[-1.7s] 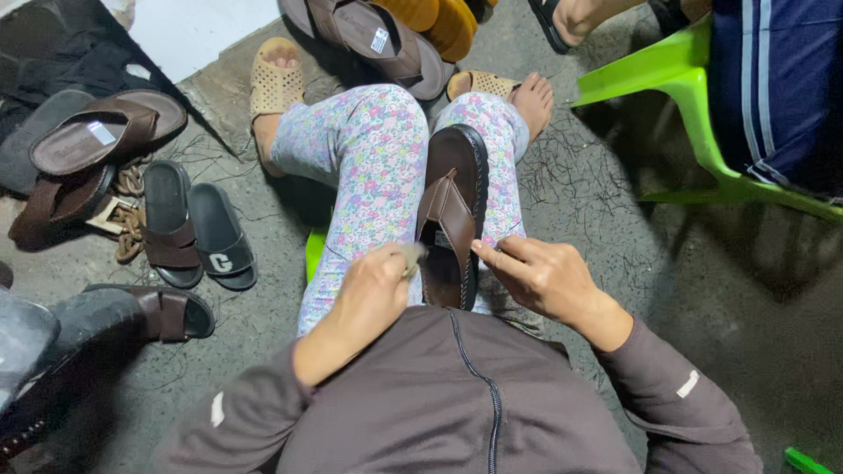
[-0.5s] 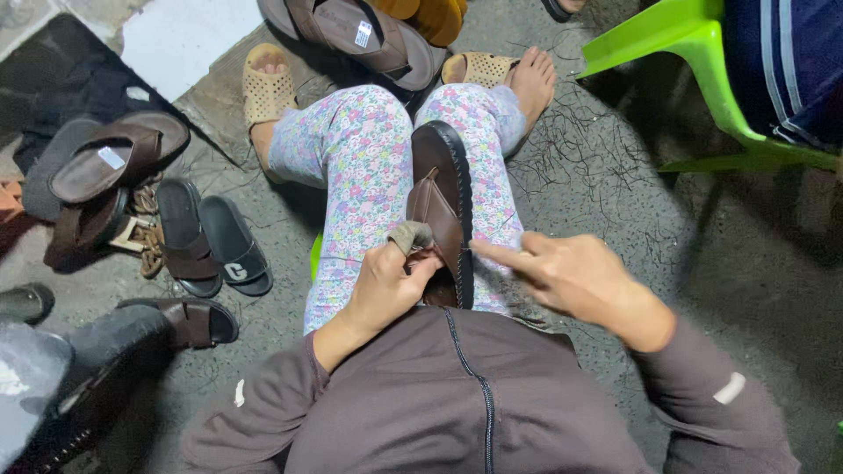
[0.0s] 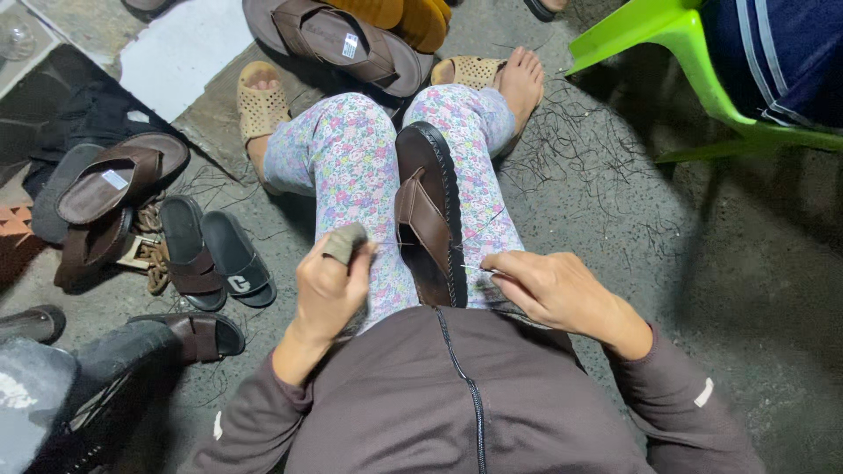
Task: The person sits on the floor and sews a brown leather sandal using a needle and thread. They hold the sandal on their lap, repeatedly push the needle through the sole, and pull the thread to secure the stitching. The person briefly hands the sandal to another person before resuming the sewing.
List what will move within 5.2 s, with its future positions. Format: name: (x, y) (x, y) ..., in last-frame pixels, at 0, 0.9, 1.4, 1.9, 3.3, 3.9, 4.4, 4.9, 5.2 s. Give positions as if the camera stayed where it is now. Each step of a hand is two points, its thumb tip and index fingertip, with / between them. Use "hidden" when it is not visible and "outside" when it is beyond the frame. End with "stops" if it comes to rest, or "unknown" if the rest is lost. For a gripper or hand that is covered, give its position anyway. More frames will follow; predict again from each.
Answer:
wooden-handled sewing awl: (490, 270) (475, 257) (494, 284) (531, 247) (560, 217) (510, 250) (513, 249) (521, 242) (550, 234)
thin black thread: (464, 257) (463, 249) (477, 261) (470, 256) (480, 229) (476, 250) (474, 251) (474, 258) (491, 259)
left hand: (370, 245)/(367, 239) (426, 273)/(419, 251) (407, 276)/(380, 258) (333, 225)/(348, 243) (372, 195)/(348, 140) (488, 224)/(477, 183) (491, 220)/(481, 175) (492, 224)/(484, 176) (491, 231)/(485, 184)
right hand: (500, 280)/(488, 270) (484, 269)/(483, 263) (495, 290)/(483, 290) (509, 249)/(514, 227) (524, 216)/(527, 198) (475, 254)/(482, 246) (476, 252)/(483, 250) (492, 246)/(496, 232) (518, 233)/(535, 181)

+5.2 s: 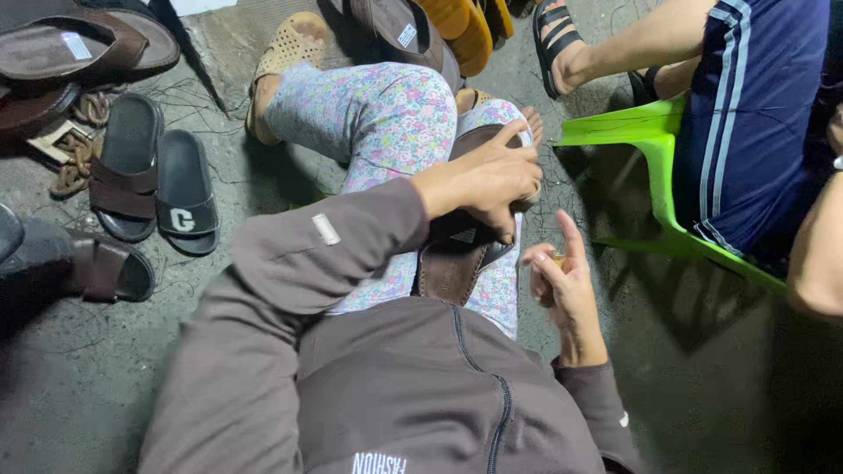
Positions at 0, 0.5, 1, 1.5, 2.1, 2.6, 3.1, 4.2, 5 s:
brown leather thong sandal: (461, 221) (476, 209) (471, 206) (468, 206) (477, 204) (472, 202) (468, 202) (473, 209) (476, 202)
wooden-handled sewing awl: (558, 262) (543, 274) (507, 256) (501, 255) hidden hidden hidden (507, 250) (510, 246)
thin black thread: (510, 267) (458, 228) (398, 210) (398, 210) (398, 210) (398, 210) (398, 210) (373, 215) (393, 193)
left hand: (507, 244)/(515, 202) (421, 235)/(444, 221) (481, 241)/(443, 243) (464, 233)/(436, 248) (473, 249)/(454, 261) (464, 283)/(461, 266) (460, 282)/(461, 268) (453, 259)/(437, 264) (468, 226)/(460, 228)
right hand: (534, 253)/(556, 215) (539, 280)/(532, 241) (506, 267)/(497, 239) (509, 264)/(490, 237) (519, 270)/(492, 240) (513, 265)/(489, 239) (506, 253)/(483, 239) (494, 259)/(495, 244) (500, 251)/(491, 243)

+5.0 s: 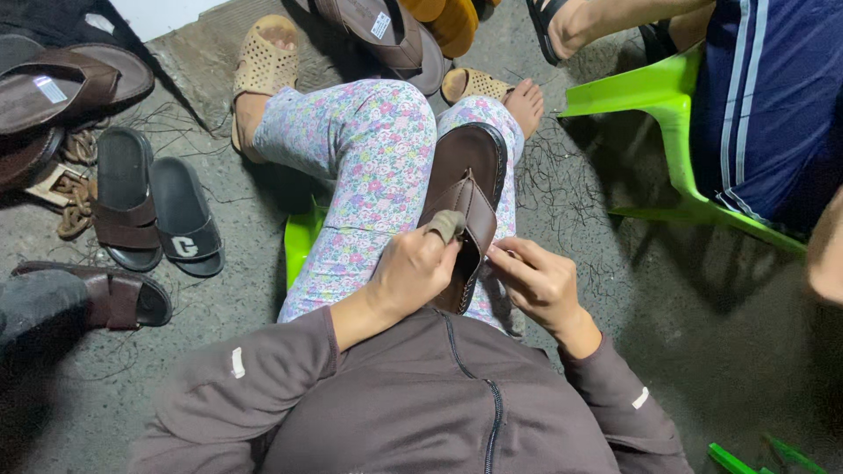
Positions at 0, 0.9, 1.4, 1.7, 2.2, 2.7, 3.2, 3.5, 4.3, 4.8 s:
wooden-handled sewing awl: (506, 255) hidden hidden hidden (565, 275) (561, 262) (530, 272) (508, 280) (500, 276) (551, 306)
thin black thread: (369, 224) (370, 203) (381, 145) hidden hidden hidden (501, 272) (499, 265) (501, 262) (525, 272)
left hand: (458, 240)/(450, 242) (486, 235)/(494, 229) (495, 218)/(505, 202) (495, 222)/(506, 201) (496, 222)/(508, 201) (497, 223)/(507, 203) (404, 248)/(396, 239) (376, 248)/(372, 232) (387, 248)/(364, 244) (385, 265)/(334, 281)
right hand: (496, 262)/(486, 254) (561, 286)/(535, 261) (540, 282)/(523, 262) (543, 283)/(525, 263) (546, 281)/(545, 250) (542, 262)/(547, 256) (524, 281)/(512, 272) (508, 287)/(498, 275) (500, 282)/(489, 271) (537, 302)/(528, 302)

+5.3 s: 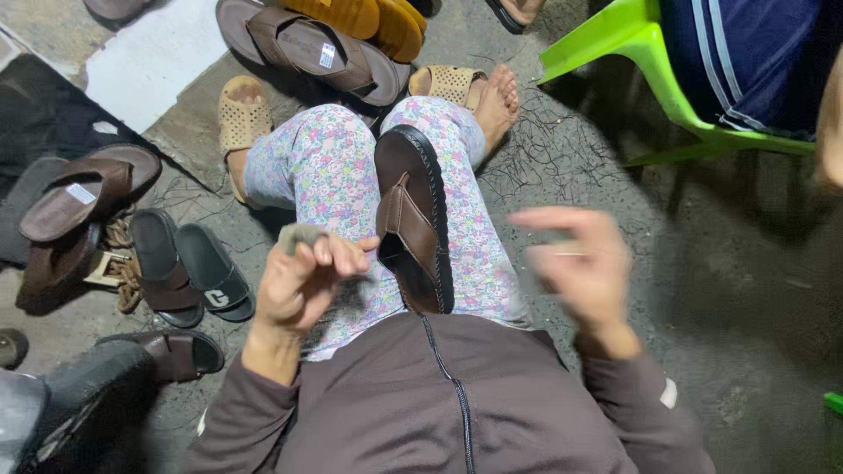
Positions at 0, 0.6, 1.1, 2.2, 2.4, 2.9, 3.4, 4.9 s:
wooden-handled sewing awl: (564, 253) (483, 228) (490, 234) (511, 240) (511, 245) (543, 252) (533, 265) (535, 266)
thin black thread: (468, 257) (447, 244) (452, 244) (473, 244) (475, 249) (484, 256) (479, 272) (475, 250)
left hand: (308, 250)/(326, 265) (349, 38)/(360, 65) (432, 209)/(430, 144) (473, 217)/(439, 177) (471, 219)/(439, 176) (474, 219)/(446, 175) (474, 219)/(449, 176) (395, 249)/(411, 225)
right hand: (573, 249)/(543, 244) (453, 249)/(452, 248) (457, 251)/(457, 237) (481, 246)/(480, 235) (485, 252)/(483, 242) (506, 260)/(503, 254) (503, 276)/(500, 272) (487, 264)/(490, 258)

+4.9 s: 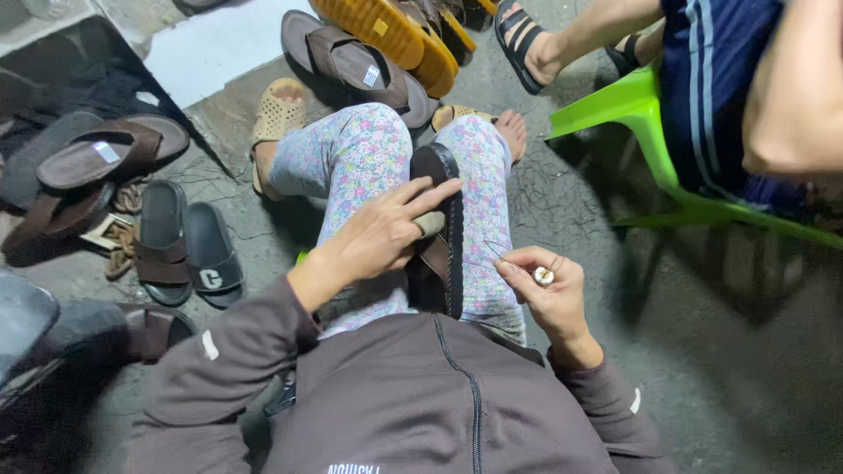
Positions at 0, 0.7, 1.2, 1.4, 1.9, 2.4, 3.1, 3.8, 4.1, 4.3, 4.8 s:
brown leather thong sandal: (437, 230) (439, 225) (439, 225) (439, 225) (439, 225) (439, 225) (440, 223) (436, 223) (442, 221) stops
wooden-handled sewing awl: (543, 274) (534, 202) (529, 202) (529, 206) (529, 219) (524, 222) (504, 268) (479, 260) hidden hidden hidden
thin black thread: (493, 250) (478, 222) (481, 225) (482, 223) (478, 232) (468, 238) (363, 223) stops
left hand: (418, 241)/(437, 221) (372, 293)/(326, 294) (330, 285)/(327, 304) (360, 171)/(351, 210) (378, 85)/(383, 109) (385, 73)/(388, 96) (442, 274)/(427, 266) (430, 269)/(429, 269) (441, 269)/(436, 276) (446, 271)/(436, 280) (438, 267)/(433, 270)
right hand: (500, 267)/(503, 262) (499, 196)/(499, 197) (495, 196)/(498, 199) (498, 199)/(495, 200) (499, 213)/(495, 214) (492, 216)/(490, 217) (497, 267)/(487, 237) (480, 266)/(463, 242) (494, 271)/(466, 246) (495, 266)/(464, 246) (478, 257)/(461, 244)

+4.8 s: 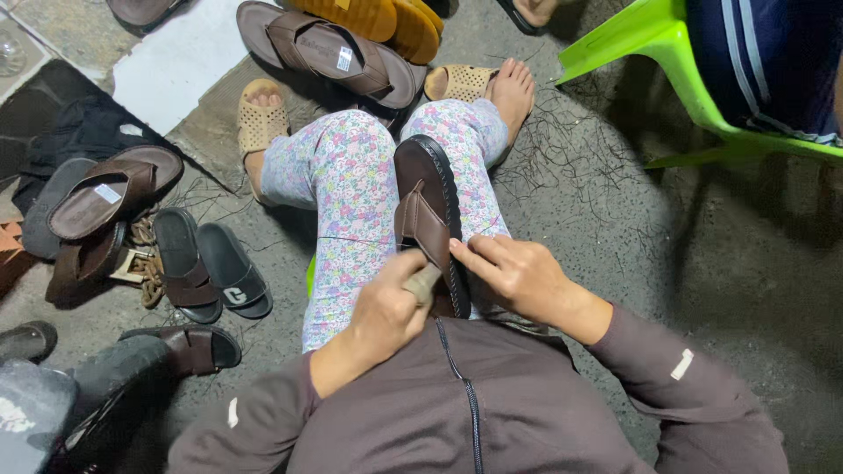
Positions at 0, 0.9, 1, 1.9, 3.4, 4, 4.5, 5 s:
wooden-handled sewing awl: hidden (475, 249) (474, 249) hidden (489, 264) (495, 268) (522, 285) (559, 259)
thin black thread: (352, 240) (328, 279) (329, 280) hidden (464, 255) (464, 258) (472, 266) (484, 255)
left hand: (433, 279)/(428, 283) (415, 260)/(420, 253) (414, 258)/(410, 246) (423, 271)/(426, 261) (404, 286)/(403, 276) (423, 286)/(395, 291) (419, 287)/(380, 301) (328, 216)/(354, 238)
right hand: (477, 260)/(457, 247) (485, 261)/(461, 249) (485, 261)/(460, 249) (513, 266)/(476, 247) (492, 276)/(488, 266) (488, 275)/(478, 263) (512, 293)/(498, 283) (534, 260)/(542, 233)

